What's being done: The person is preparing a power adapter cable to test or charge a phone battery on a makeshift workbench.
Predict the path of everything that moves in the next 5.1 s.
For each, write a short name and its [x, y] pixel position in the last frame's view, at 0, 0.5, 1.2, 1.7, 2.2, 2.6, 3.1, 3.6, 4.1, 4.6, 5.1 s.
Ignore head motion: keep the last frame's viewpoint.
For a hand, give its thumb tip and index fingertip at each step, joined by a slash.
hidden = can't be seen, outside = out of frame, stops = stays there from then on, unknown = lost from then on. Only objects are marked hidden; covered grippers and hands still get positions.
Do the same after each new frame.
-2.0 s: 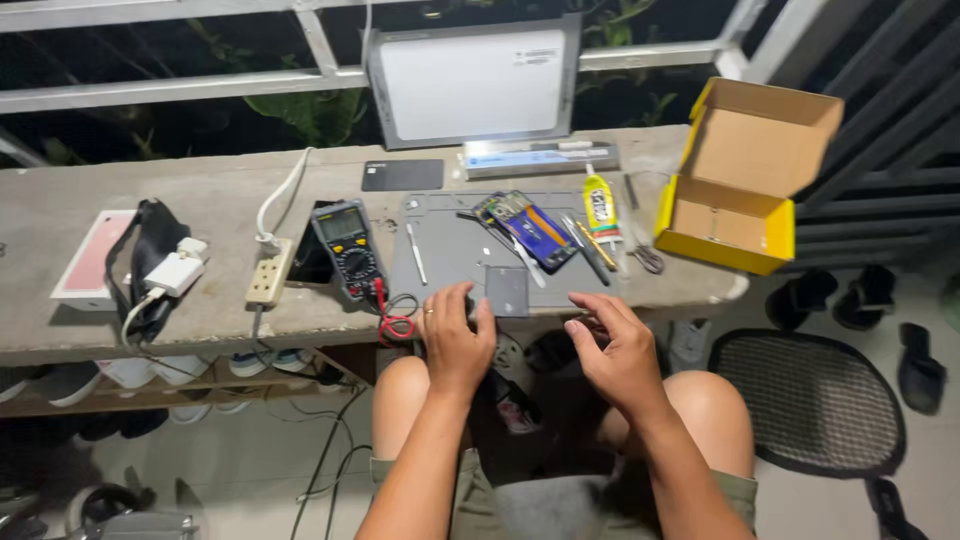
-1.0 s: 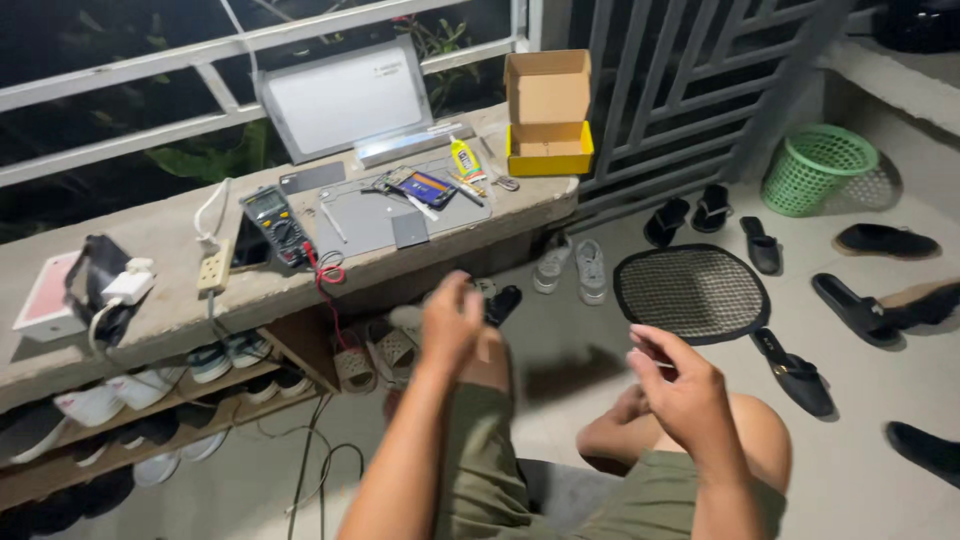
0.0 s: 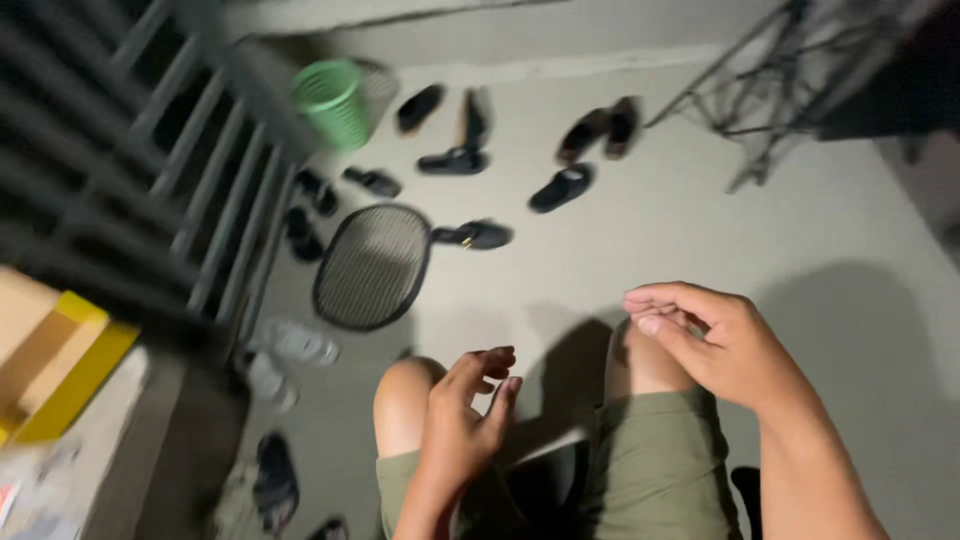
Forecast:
left hand: [511, 378]/[509, 354] [785, 289]/[795, 249] outside outside outside outside outside outside outside outside outside
right hand: [644, 321]/[626, 300] [937, 300]/[921, 273] outside outside outside outside outside outside outside outside outside

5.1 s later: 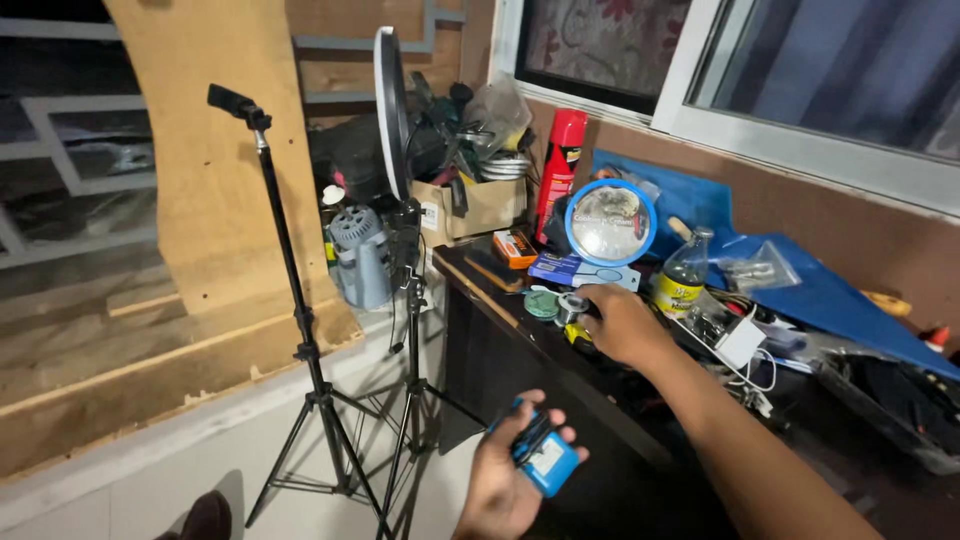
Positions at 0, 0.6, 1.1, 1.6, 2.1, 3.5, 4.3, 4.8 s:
blue battery charger with black cord: [540, 449] [505, 439] [529, 397] [486, 423] [451, 486] outside outside hidden
white spool of solder wire: [570, 307] [569, 292] [531, 365] [488, 370] [440, 416] hidden hidden hidden
round green tin of solder paste: [542, 305] [542, 305] [542, 305] [537, 298] [498, 358] outside hidden hidden
left hand: [531, 406]/[544, 398] [498, 400]/[501, 372] [511, 337]/[540, 339] [470, 350]/[490, 362] [412, 405]/[448, 405] outside unknown
right hand: [584, 318]/[579, 295] [571, 310]/[569, 280] [528, 382]/[518, 334] [534, 307]/[535, 293] [489, 363]/[489, 323] outside unknown

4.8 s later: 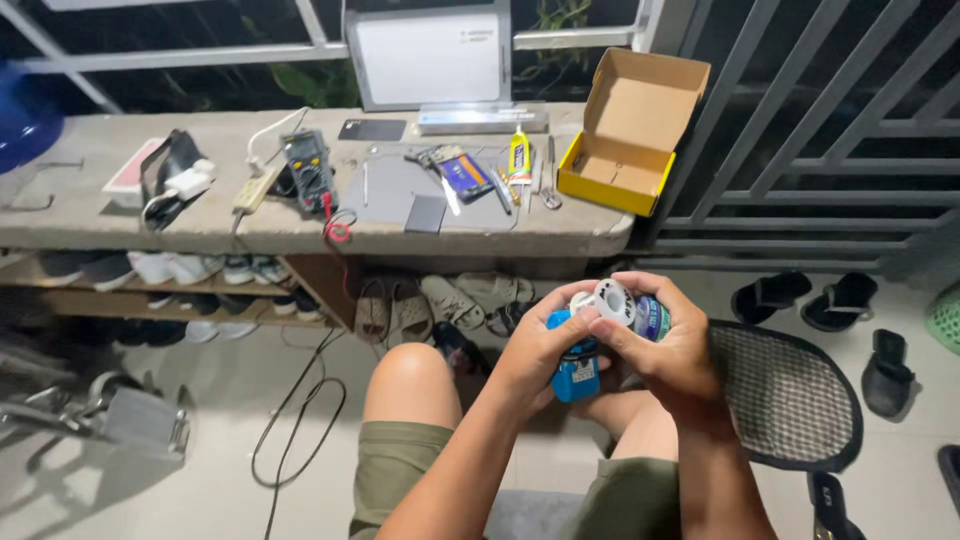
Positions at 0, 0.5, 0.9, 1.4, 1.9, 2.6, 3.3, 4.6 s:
blue battery charger with black cord: [573, 360] [494, 335] [421, 313] [379, 304] [352, 305] [324, 236] [339, 217] [319, 237]
white spool of solder wire: [609, 305] [516, 277] [475, 277] [366, 253] stops
round green tin of solder paste: [648, 316] [551, 286] [501, 282] [489, 255] [435, 250] [400, 250] stops
yellow cardboard multimeter box: [618, 162] [618, 162] [618, 162] [618, 162] [618, 162] [618, 162] [366, 148] [359, 160]
left hand: [593, 304]/[595, 282] [509, 284]/[509, 270] [437, 286]/[426, 264] [381, 284]/[368, 267] [342, 273]/[348, 270] [331, 212]/[310, 202] [352, 189]/[322, 173] [337, 210]/[314, 199]
right hand: [591, 325]/[615, 280] [509, 291]/[527, 255] [480, 294]/[485, 262] [473, 273]/[480, 227] [432, 270]/[438, 234] [428, 156]/[434, 148] [440, 142]/[429, 144] [410, 208]/[414, 180]

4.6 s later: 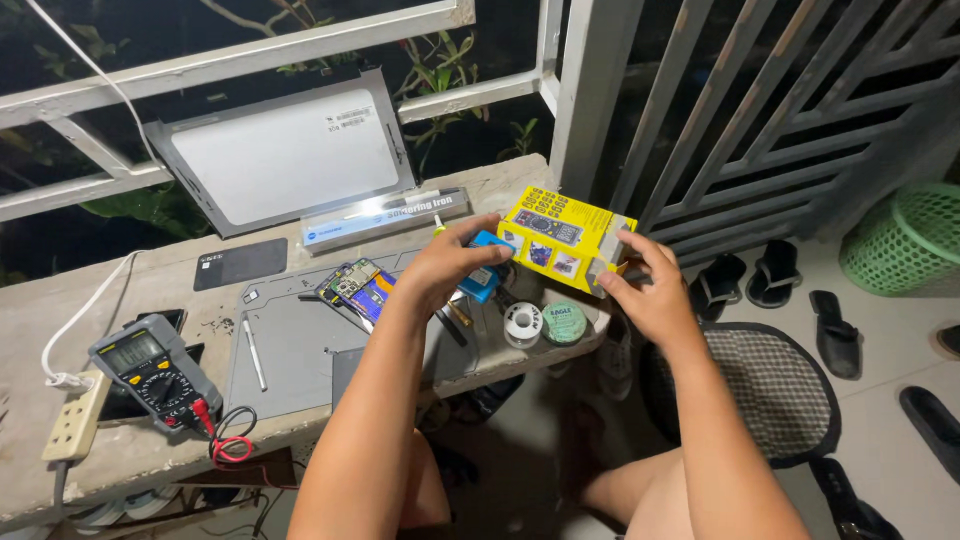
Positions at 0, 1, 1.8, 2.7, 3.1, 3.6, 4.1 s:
blue battery charger with black cord: [483, 267] [469, 263] [453, 280] [433, 316] [443, 332] [444, 322] [432, 317]
round green tin of solder paste: [564, 322] [564, 322] [564, 322] [564, 322] [564, 322] [566, 260] [554, 246]
yellow cardboard multimeter box: [564, 240] [564, 220] [523, 214] [518, 182] stops
left hand: [514, 251]/[498, 216] [497, 243]/[472, 211] [469, 279]/[431, 242] [438, 316]/[417, 273] [441, 313]/[442, 283] [454, 304]/[454, 276] [434, 296]/[431, 269]
right hand: [600, 275]/[622, 239] [556, 266]/[603, 223] [516, 272]/[542, 219] [559, 275]/[549, 247] [554, 350]/[545, 296] [555, 284]/[561, 240] [548, 278]/[542, 252]

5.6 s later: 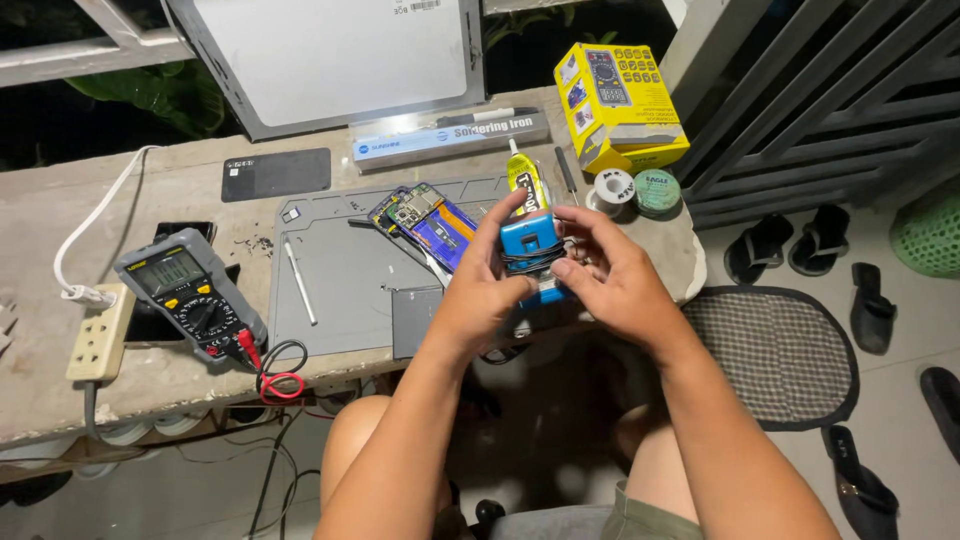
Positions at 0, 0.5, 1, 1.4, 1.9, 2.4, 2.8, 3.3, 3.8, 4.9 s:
blue battery charger with black cord: [533, 256] [550, 239] [514, 249] [499, 261] [477, 269] [393, 277] [423, 297] [360, 304] [407, 398] [415, 412]
left hand: [532, 292]/[523, 193] [566, 257]/[553, 214] [526, 266]/[514, 216] [511, 278]/[496, 225] [482, 300]/[441, 224] [411, 300]/[391, 244] [418, 336]/[403, 263] [377, 340]/[382, 299] [387, 431]/[395, 396] [408, 385]/[425, 361]
right hand: [554, 262]/[556, 207] [579, 251]/[590, 205] [548, 262]/[552, 230] [549, 242]/[544, 236] [478, 292]/[481, 263] [529, 343]/[525, 348] [422, 348]/[438, 323] [489, 359]/[503, 371] [487, 370]/[448, 338] unknown

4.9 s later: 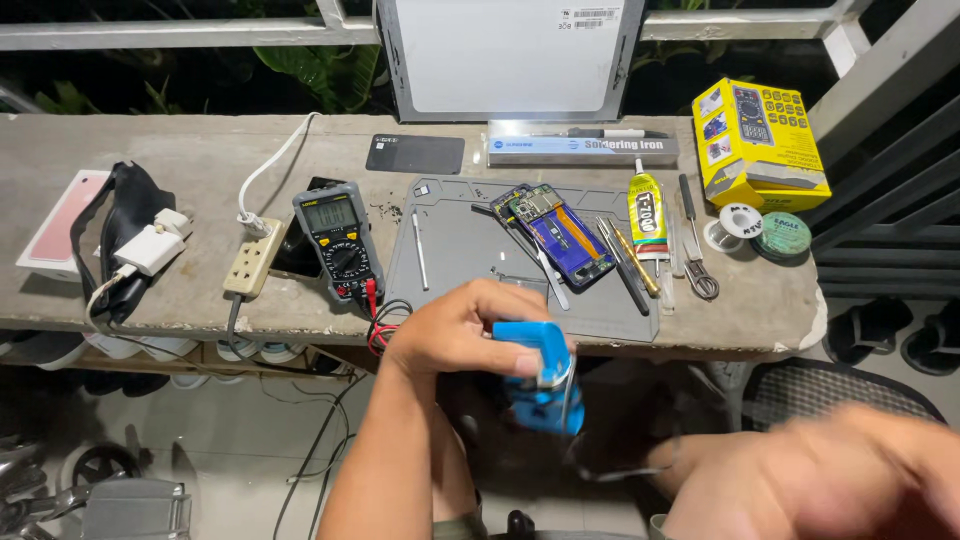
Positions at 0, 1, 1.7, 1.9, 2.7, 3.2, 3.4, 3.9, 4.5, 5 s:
blue battery charger with black cord: [542, 375] [497, 246] [520, 343] [522, 344] [502, 259] [528, 325] [524, 320] [460, 303] [405, 337] [435, 383]
left hand: [541, 348]/[557, 332] [486, 271]/[490, 233] [492, 346]/[513, 309] [511, 363]/[517, 320] [498, 290]/[471, 261] [526, 338]/[514, 322] [520, 317]/[515, 300] [433, 295]/[449, 293] [374, 352]/[377, 332] [390, 421]/[394, 421]

